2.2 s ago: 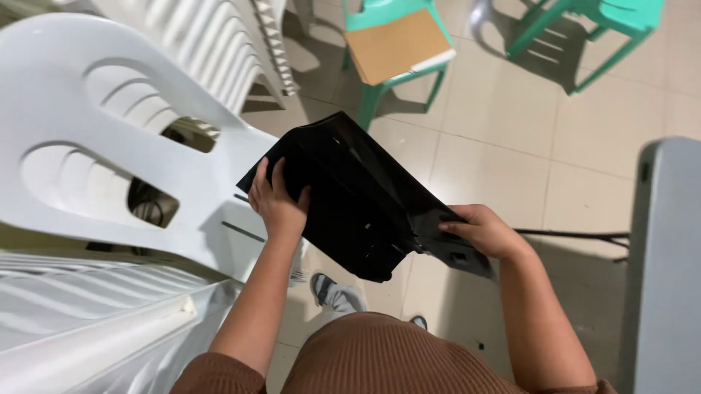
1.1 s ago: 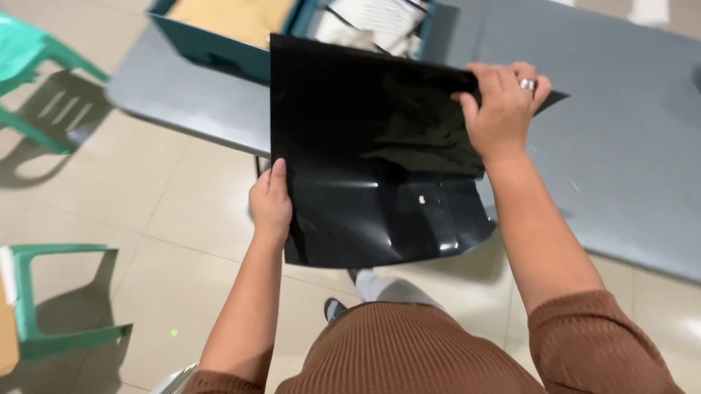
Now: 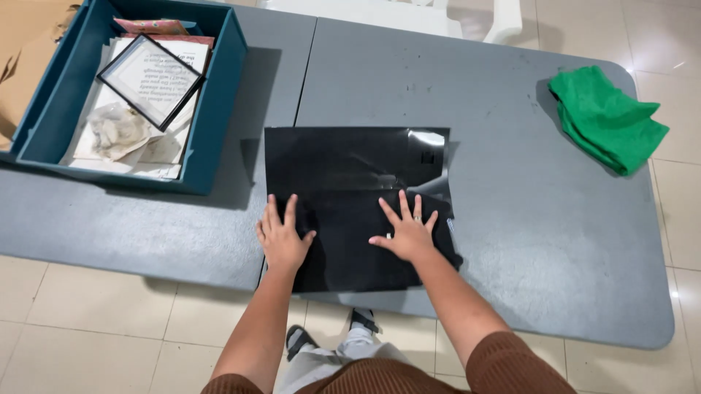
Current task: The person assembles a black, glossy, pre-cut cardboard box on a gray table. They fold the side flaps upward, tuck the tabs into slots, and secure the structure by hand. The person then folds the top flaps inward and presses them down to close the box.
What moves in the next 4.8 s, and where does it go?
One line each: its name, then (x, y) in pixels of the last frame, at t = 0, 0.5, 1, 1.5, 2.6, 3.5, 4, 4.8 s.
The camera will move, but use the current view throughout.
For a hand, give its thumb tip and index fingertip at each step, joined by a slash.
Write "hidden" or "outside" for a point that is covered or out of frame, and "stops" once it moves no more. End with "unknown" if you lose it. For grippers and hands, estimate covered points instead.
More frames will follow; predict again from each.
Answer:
black glossy pre-cut box: (359, 208) (355, 213) (355, 206) (361, 202) (371, 192) (350, 158) (376, 130) (374, 193)
left hand: (313, 234)/(292, 195) (331, 233)/(300, 191) (326, 221)/(284, 189) (294, 209)/(260, 194) (329, 189)/(332, 183) (243, 195)/(233, 169) (284, 197)/(257, 174) (303, 249)/(270, 243)
right hand: (370, 243)/(382, 201) (375, 241)/(382, 201) (379, 238)/(388, 198) (380, 231)/(387, 193) (363, 194)/(362, 136) (408, 149)/(417, 124) (409, 157)/(421, 151) (412, 195)/(424, 185)

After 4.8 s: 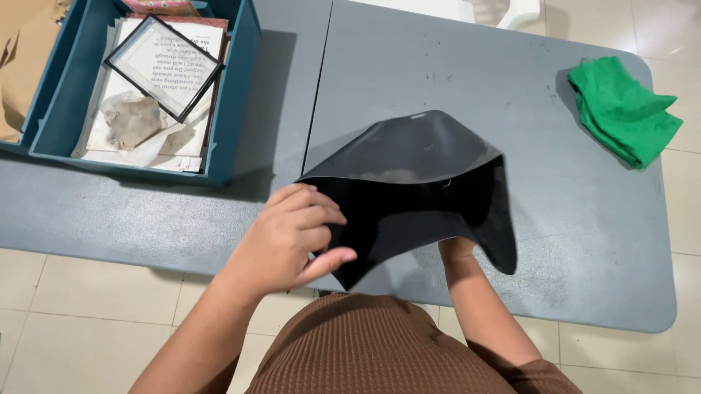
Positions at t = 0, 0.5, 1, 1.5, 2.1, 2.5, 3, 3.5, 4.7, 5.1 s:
black glossy pre-cut box: (414, 195) (385, 179) (346, 172) (345, 181) (436, 109) (403, 163) (430, 131) (409, 125) (412, 152) (408, 151)
left hand: (353, 260)/(314, 251) (352, 248)/(366, 215) (255, 177)/(270, 171) (247, 173)/(257, 165) (305, 164)/(264, 139) (369, 218)/(319, 143) (369, 180)/(347, 156) (396, 201)/(431, 166) (416, 171)/(406, 179) (458, 153)/(465, 168)
right hand: (443, 194)/(457, 184) (410, 193)/(424, 180) (445, 180)/(475, 162) (454, 190)/(463, 174) (526, 158)/(542, 154) (465, 225)/(450, 219) (485, 188)/(482, 169) (485, 190)/(475, 174) (440, 214)/(508, 144) (442, 249)/(466, 164)

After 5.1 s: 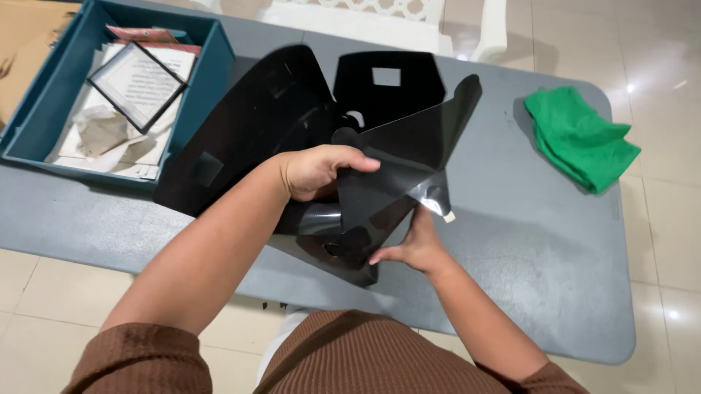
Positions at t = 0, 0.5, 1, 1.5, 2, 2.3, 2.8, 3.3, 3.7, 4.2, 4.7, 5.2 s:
black glossy pre-cut box: (334, 164) (325, 158) (333, 153) (367, 145) (342, 136) (326, 131) (304, 127) (302, 128) (305, 121) (322, 131) stops
left hand: (369, 164)/(381, 179) (394, 179)/(405, 194) (365, 201)/(363, 199) (319, 158)/(321, 134) (249, 170)/(244, 156) (295, 212)/(294, 178) (289, 208)/(293, 177) (283, 214)/(285, 182) (302, 202)/(278, 165) (298, 193)/(281, 164) (300, 187)/(281, 159) (305, 175)/(283, 152)
right hand: (372, 261)/(401, 181) (366, 246)/(390, 190) (372, 213)/(389, 176) (387, 201)/(400, 174) (364, 195)/(376, 160) (354, 205)/(371, 170) (329, 187)/(364, 126) (294, 188)/(315, 124) (308, 198)/(318, 131) (318, 209)/(322, 136) (325, 213)/(331, 133) (342, 212)/(329, 146)

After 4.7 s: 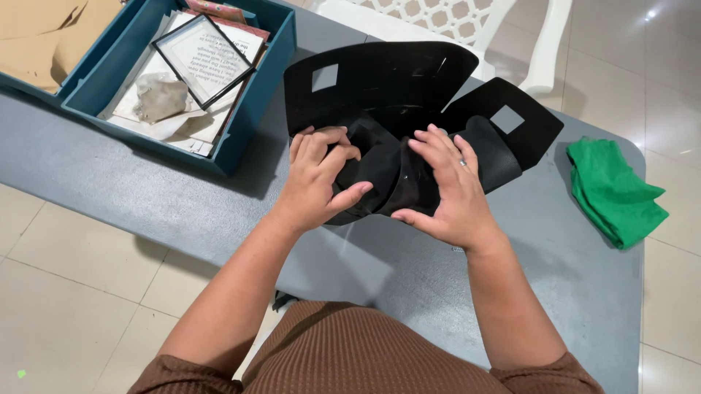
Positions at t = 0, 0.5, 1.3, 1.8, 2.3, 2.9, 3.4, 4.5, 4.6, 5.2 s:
black glossy pre-cut box: (405, 137) (403, 136) (386, 132) (377, 131) (377, 130) (372, 131) (369, 130) (369, 128) (371, 129) (379, 130)
left hand: (369, 187)/(355, 156) (375, 176)/(356, 148) (339, 166)/(337, 145) (328, 168)/(314, 160) (329, 172)/(316, 165) (320, 154)/(315, 145) (320, 150)/(316, 141) (324, 146)/(319, 140) (324, 148)/(319, 141) (338, 181)/(357, 165)
right hand: (391, 218)/(419, 140) (404, 219)/(408, 152) (403, 217)/(390, 168) (369, 226)/(378, 174) (368, 220)/(386, 159) (396, 236)/(405, 183) (393, 223)/(396, 173) (392, 218)/(410, 165) (404, 215)/(413, 182) (416, 205)/(430, 186)

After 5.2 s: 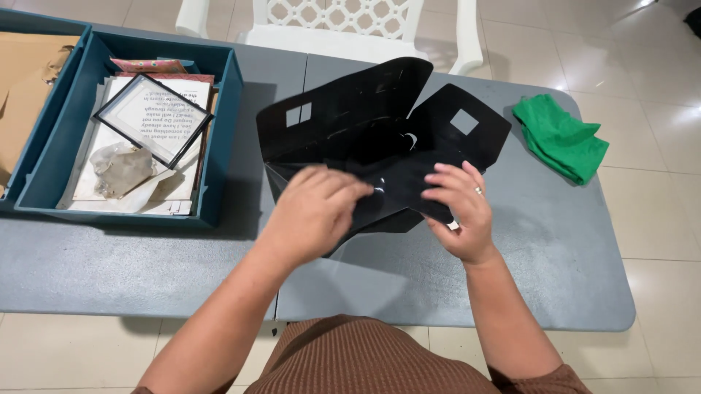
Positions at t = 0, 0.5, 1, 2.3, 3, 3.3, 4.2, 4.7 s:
black glossy pre-cut box: (375, 151) (373, 151) (376, 151) (380, 151) (377, 149) (369, 150) (367, 177) (364, 178)
left hand: (351, 208)/(364, 189) (376, 237)/(354, 206) (377, 243)/(359, 220) (345, 195)/(317, 199) (335, 183)/(323, 187) (331, 180)/(317, 181) (318, 203)/(316, 179) (309, 201)/(310, 184)
right hand: (423, 210)/(435, 190) (423, 214)/(421, 201) (419, 200)/(419, 194) (445, 240)/(405, 189) (375, 202)/(375, 187) (369, 187)/(375, 119) (356, 149)/(327, 119) (373, 139)/(324, 122)

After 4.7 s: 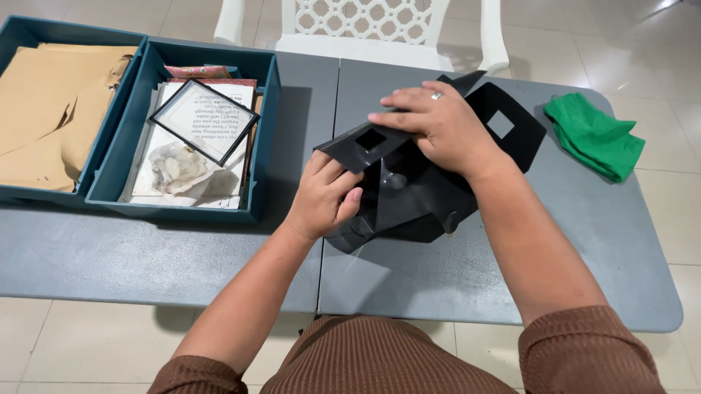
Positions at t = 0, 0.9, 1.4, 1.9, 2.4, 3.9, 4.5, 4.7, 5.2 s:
black glossy pre-cut box: (414, 166) (415, 156) (419, 150) (423, 144) (419, 149) (441, 160) (453, 159) stops
left hand: (361, 191)/(362, 174) (366, 180)/(348, 171) (345, 140)/(363, 114) (342, 133)/(357, 101) (343, 127)/(348, 101) (408, 201)/(390, 177) (429, 202)/(413, 181) (408, 168)/(416, 167) (419, 178)/(420, 171)
right hand: (420, 130)/(375, 114) (420, 131)/(400, 120) (410, 169)/(432, 130) (416, 159)/(430, 155) (402, 165)/(412, 150) (435, 164)/(438, 157) (435, 175)/(437, 174) (431, 170)/(436, 167) (441, 166)/(435, 163)

